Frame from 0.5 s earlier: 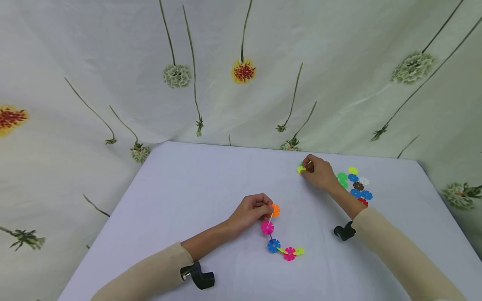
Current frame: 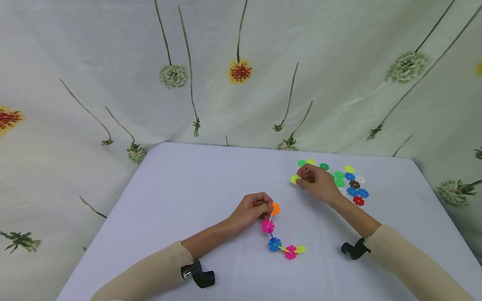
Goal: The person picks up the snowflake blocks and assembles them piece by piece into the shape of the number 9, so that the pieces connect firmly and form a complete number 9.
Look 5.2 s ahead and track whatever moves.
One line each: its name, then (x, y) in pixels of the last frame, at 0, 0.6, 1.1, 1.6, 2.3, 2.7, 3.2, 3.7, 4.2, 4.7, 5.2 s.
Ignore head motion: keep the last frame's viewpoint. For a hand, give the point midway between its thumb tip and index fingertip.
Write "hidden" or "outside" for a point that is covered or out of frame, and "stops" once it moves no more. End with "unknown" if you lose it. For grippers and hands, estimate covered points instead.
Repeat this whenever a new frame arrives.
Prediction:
multicolored snowflake block chain: (273, 237) (274, 239) (274, 241) (279, 246) (275, 246) (274, 245) (273, 244) (274, 240) (275, 242) (285, 243) (279, 246)
yellow snowflake block: (295, 179) (291, 201) (285, 208) (286, 211) (282, 211) (281, 210) (279, 209) (279, 207) (281, 208) (281, 211) (279, 214)
brown snowflake block: hidden (323, 183) (323, 183) (323, 183) (322, 182) (322, 182) (320, 180) (300, 196) (289, 205) (287, 204) (285, 207)
left hand: (263, 207) (266, 208) (266, 210) (270, 214) (265, 214) (264, 213) (263, 212) (264, 209) (265, 211) (267, 213) (272, 206)
right hand: (288, 179) (283, 201) (277, 209) (277, 212) (308, 183) (310, 182) (308, 182) (290, 192) (279, 200) stops

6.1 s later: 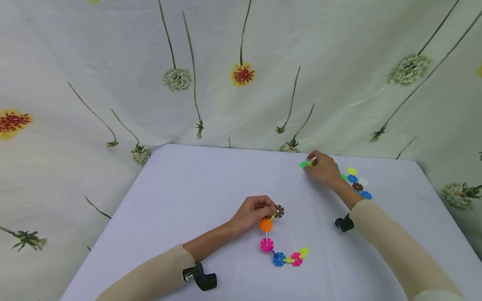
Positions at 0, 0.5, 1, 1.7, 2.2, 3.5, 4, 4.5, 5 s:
multicolored snowflake block chain: (271, 248) (271, 249) (272, 249) (272, 247) (276, 247) (285, 257) (279, 252) (278, 253) (275, 252)
yellow snowflake block: (273, 217) (273, 219) (273, 217) (274, 216) (277, 217) (280, 227) (275, 224) stops
green snowflake block: (304, 165) (303, 165) (298, 174) (296, 202) (291, 209) (291, 213) (286, 210) stops
left hand: (265, 210) (266, 211) (266, 210) (268, 209) (269, 209) (276, 215) (269, 213) stops
right hand: (296, 163) (294, 164) (290, 171) (289, 201) (282, 209) (283, 212) (304, 181) (310, 174) (307, 173)

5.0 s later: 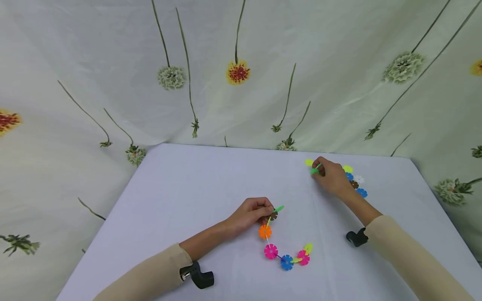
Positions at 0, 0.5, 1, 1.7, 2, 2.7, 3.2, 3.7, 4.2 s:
multicolored snowflake block chain: (272, 251) (273, 249) (273, 250) (275, 254) (278, 256) (286, 253) (286, 257) (277, 255) (277, 255)
yellow snowflake block: (269, 222) (269, 220) (270, 221) (272, 225) (273, 228) (279, 227) (274, 232) (264, 230) (263, 230)
brown snowflake block: (273, 215) (273, 213) (275, 214) (276, 217) (278, 220) (280, 217) (274, 222) (264, 220) (263, 220)
green snowflake block: (279, 209) (279, 206) (281, 208) (282, 212) (282, 215) (281, 214) (280, 213) (269, 211) (268, 211)
light green snowflake block: (315, 171) (300, 193) (292, 204) (289, 208) (290, 210) (291, 205) (286, 208) (274, 206) (273, 205)
left hand: (264, 212) (264, 211) (266, 211) (268, 214) (270, 217) (271, 209) (273, 206) (261, 204) (260, 203)
right hand: (303, 172) (289, 189) (282, 198) (281, 204) (281, 205) (282, 198) (286, 197) (331, 190) (329, 187)

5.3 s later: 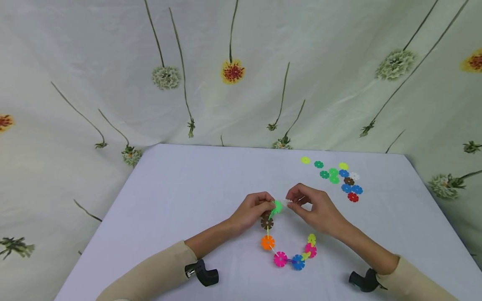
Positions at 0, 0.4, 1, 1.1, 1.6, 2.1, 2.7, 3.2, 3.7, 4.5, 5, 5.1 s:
multicolored snowflake block chain: (281, 258) (279, 260) (287, 260) (288, 259) (282, 258) (282, 258) (282, 257) (282, 257) (283, 260) (294, 256) (297, 250) (296, 250)
yellow snowflake block: (267, 232) (267, 234) (271, 236) (271, 235) (265, 235) (266, 236) (265, 235) (266, 236) (266, 238) (274, 242) stops
brown snowflake block: (267, 222) (268, 224) (271, 226) (269, 225) (264, 225) (264, 226) (264, 225) (264, 226) (264, 228) (271, 233) stops
green snowflake block: (272, 214) (272, 215) (274, 217) (273, 216) (267, 217) (267, 217) (267, 217) (267, 216) (269, 219) (273, 224) stops
light green snowflake block: (277, 207) (277, 208) (280, 210) (279, 209) (272, 210) (273, 210) (271, 210) (273, 211) (274, 213) (277, 217) stops
white snowflake block: (288, 201) (283, 205) (285, 203) (284, 202) (278, 203) (279, 203) (277, 202) (278, 203) (281, 204) (283, 210) stops
teal green snowflake block: (325, 174) (325, 174) (325, 174) (325, 174) (326, 172) (326, 172) (315, 177) (303, 193) (291, 202) (288, 205) stops
left hand: (264, 206) (266, 208) (269, 207) (268, 207) (262, 207) (262, 208) (261, 208) (262, 208) (263, 209) (269, 212) (275, 203) (274, 202)
right hand: (278, 204) (276, 207) (281, 204) (287, 198) (312, 172) (314, 173) (305, 176) (293, 190) (281, 198) (281, 199) (288, 196) (292, 192)

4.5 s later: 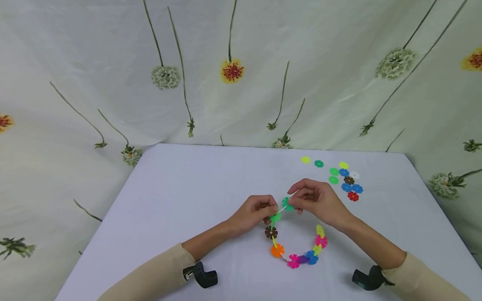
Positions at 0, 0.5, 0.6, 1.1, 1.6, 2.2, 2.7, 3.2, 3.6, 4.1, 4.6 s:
multicolored snowflake block chain: (294, 255) (297, 249) (296, 249) (287, 250) (287, 251) (286, 253) (286, 254) (287, 254) (294, 254) (293, 253) (284, 251)
yellow snowflake block: (274, 242) (277, 241) (276, 242) (268, 241) (266, 243) (265, 246) (266, 247) (268, 250) (275, 254) (274, 254) (264, 254)
brown snowflake block: (271, 232) (272, 232) (272, 233) (263, 232) (261, 234) (260, 237) (261, 238) (263, 240) (269, 246) (267, 246) (258, 245)
green snowflake block: (273, 223) (272, 223) (272, 224) (263, 223) (262, 225) (260, 227) (262, 229) (263, 231) (267, 237) (266, 237) (256, 236)
light green snowflake block: (276, 217) (276, 217) (274, 216) (265, 215) (263, 217) (262, 219) (263, 221) (263, 222) (266, 227) (264, 228) (255, 226)
white snowflake block: (282, 210) (282, 211) (280, 210) (272, 209) (270, 209) (268, 211) (268, 212) (269, 213) (271, 218) (269, 218) (260, 217)
teal green snowflake block: (288, 204) (288, 203) (286, 203) (278, 202) (276, 203) (274, 204) (275, 205) (275, 206) (277, 210) (274, 211) (266, 211)
light green snowflake block: (334, 180) (334, 180) (334, 180) (334, 180) (334, 178) (323, 181) (299, 196) (284, 203) (281, 207) (281, 207) (273, 207)
left hand: (269, 211) (275, 203) (274, 202) (266, 201) (264, 202) (262, 203) (264, 205) (264, 206) (267, 210) (264, 209) (255, 209)
right hand: (281, 198) (287, 195) (292, 191) (324, 179) (324, 178) (315, 180) (290, 196) (278, 206) (276, 210) (280, 207) (336, 194)

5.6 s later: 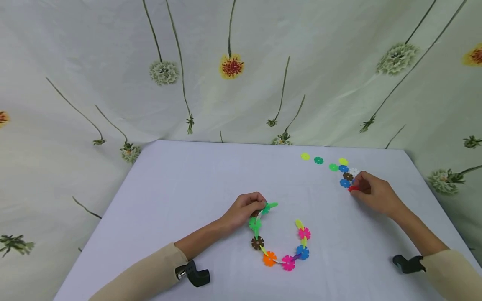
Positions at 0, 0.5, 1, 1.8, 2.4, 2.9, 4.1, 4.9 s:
multicolored snowflake block chain: (283, 248) (284, 249) (285, 249) (286, 245) (289, 241) (288, 238) (288, 244) (286, 235)
yellow snowflake block: (264, 251) (264, 251) (266, 252) (269, 252) (274, 254) (275, 252) (284, 266) (285, 258)
brown snowflake block: (258, 242) (258, 242) (260, 244) (262, 243) (267, 246) (267, 245) (275, 263) (275, 255)
green snowflake block: (256, 233) (256, 233) (258, 234) (260, 234) (264, 237) (264, 237) (270, 256) (269, 249)
light green snowflake block: (255, 223) (255, 223) (258, 225) (259, 224) (261, 228) (261, 228) (265, 247) (264, 242)
white snowflake block: (260, 214) (261, 214) (263, 216) (264, 215) (265, 218) (265, 218) (267, 237) (264, 232)
teal green snowflake block: (266, 208) (267, 208) (270, 209) (270, 208) (270, 211) (270, 210) (268, 227) (265, 222)
light green snowflake block: (273, 205) (274, 204) (277, 206) (277, 205) (276, 206) (276, 205) (275, 220) hidden
red snowflake block: (354, 188) (321, 194) (292, 206) (285, 202) (283, 202) (284, 202) (282, 214) (277, 208)
left hand: (256, 206) (257, 206) (259, 207) (259, 206) (259, 209) (259, 208) (270, 213) (268, 208)
right hand: (341, 190) (311, 191) (283, 201) (278, 199) (283, 203) (292, 220) (283, 218) (292, 205)

